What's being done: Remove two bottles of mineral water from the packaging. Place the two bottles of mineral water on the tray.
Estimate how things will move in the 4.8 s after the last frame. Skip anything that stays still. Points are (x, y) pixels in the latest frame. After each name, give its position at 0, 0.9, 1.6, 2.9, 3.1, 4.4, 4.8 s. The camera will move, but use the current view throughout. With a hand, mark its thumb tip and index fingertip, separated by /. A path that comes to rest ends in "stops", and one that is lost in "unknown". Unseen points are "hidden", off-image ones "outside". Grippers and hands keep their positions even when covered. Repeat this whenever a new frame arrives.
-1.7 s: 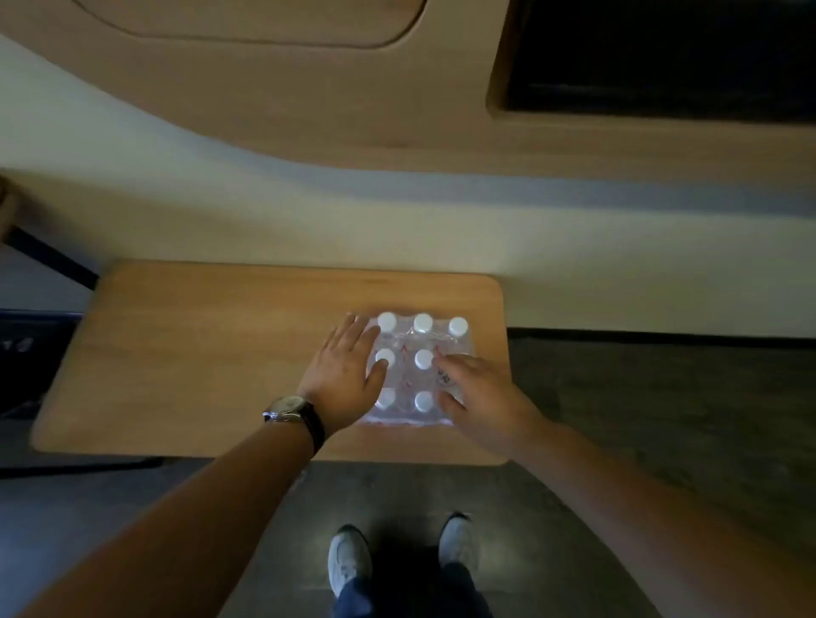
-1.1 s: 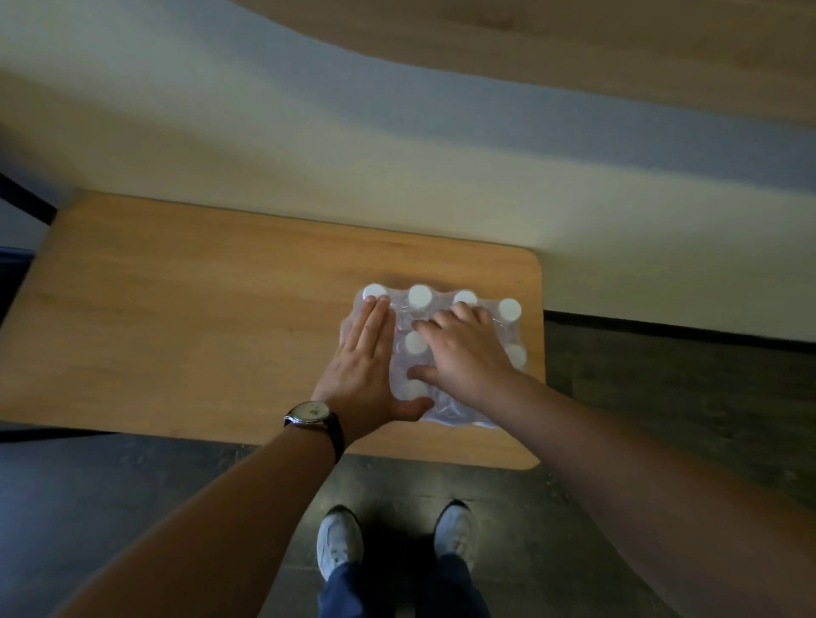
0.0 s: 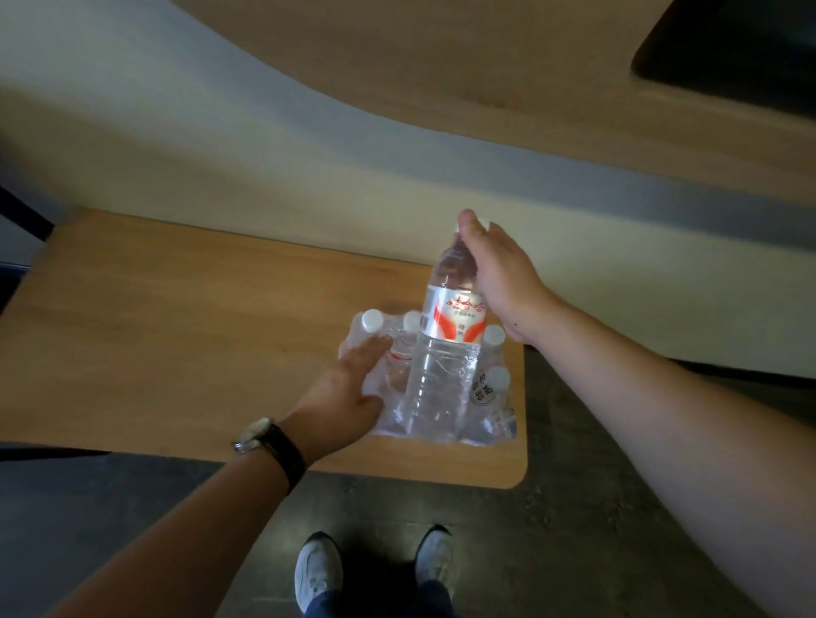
clear water bottle with red label: (447, 342) (390, 379) (388, 383) hidden hidden hidden hidden
clear water bottle with red label: hidden (440, 379) (484, 340) hidden hidden hidden hidden
left hand: (375, 391)/(387, 335) (417, 368)/(411, 354) (415, 367)/(405, 354) unknown
right hand: (462, 210)/(452, 250) (437, 384)/(448, 374) (455, 334)/(461, 319) unknown

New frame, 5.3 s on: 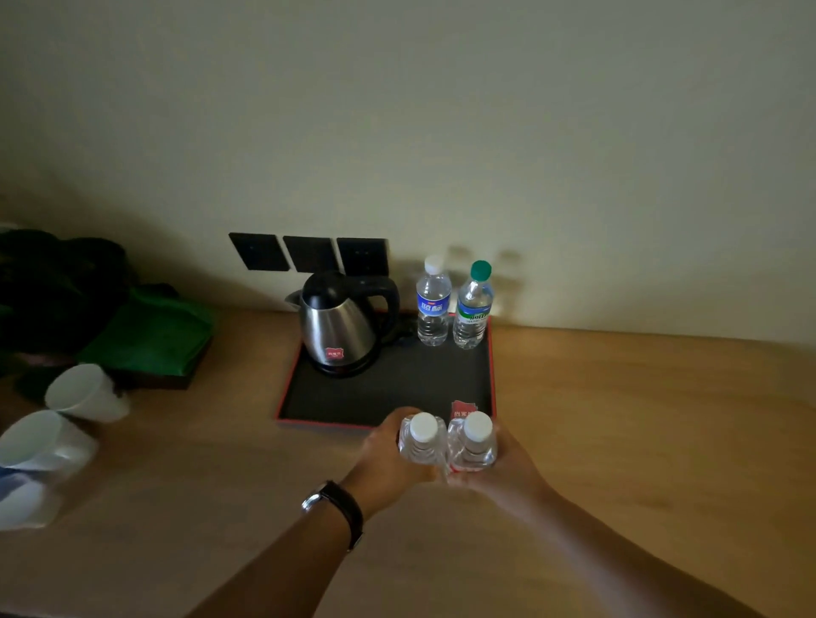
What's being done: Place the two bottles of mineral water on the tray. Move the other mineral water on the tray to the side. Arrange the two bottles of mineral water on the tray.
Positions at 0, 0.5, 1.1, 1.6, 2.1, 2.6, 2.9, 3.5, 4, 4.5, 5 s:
clear water bottle with red label: (422, 442) (422, 442) (420, 439) (420, 439) (420, 439) (420, 439) (420, 439) (420, 439) (420, 439) (425, 435) (440, 318)
clear water bottle with red label: (472, 445) (472, 449) (467, 451) (467, 451) (467, 451) (467, 451) (467, 451) (467, 451) (467, 451) (469, 441) (477, 322)
blue-label water bottle with white cap: (432, 305) (432, 305) (434, 304) (436, 309) (576, 327) (757, 458) (788, 478) (776, 476) (776, 476) (776, 476) hidden
water bottle with green cap: (473, 307) (473, 307) (471, 308) (473, 317) (611, 353) (782, 489) (795, 512) outside outside outside hidden
left hand: (441, 474)/(427, 419) (425, 474)/(415, 392) (428, 314)/(432, 272) (440, 277)/(441, 270) (599, 294)/(602, 279) (791, 441)/(809, 426) outside (725, 394)/(727, 370) (439, 406)/(431, 384) (434, 426)/(436, 402) (455, 293)/(451, 279)
right hand: (447, 490)/(462, 431) (463, 485)/(463, 406) (469, 321)/(463, 288) (475, 295)/(482, 280) (630, 319)/(646, 304) outside outside (739, 406)/(743, 366) (453, 462)/(461, 407) (458, 435)/(468, 418) (469, 298)/(480, 284)

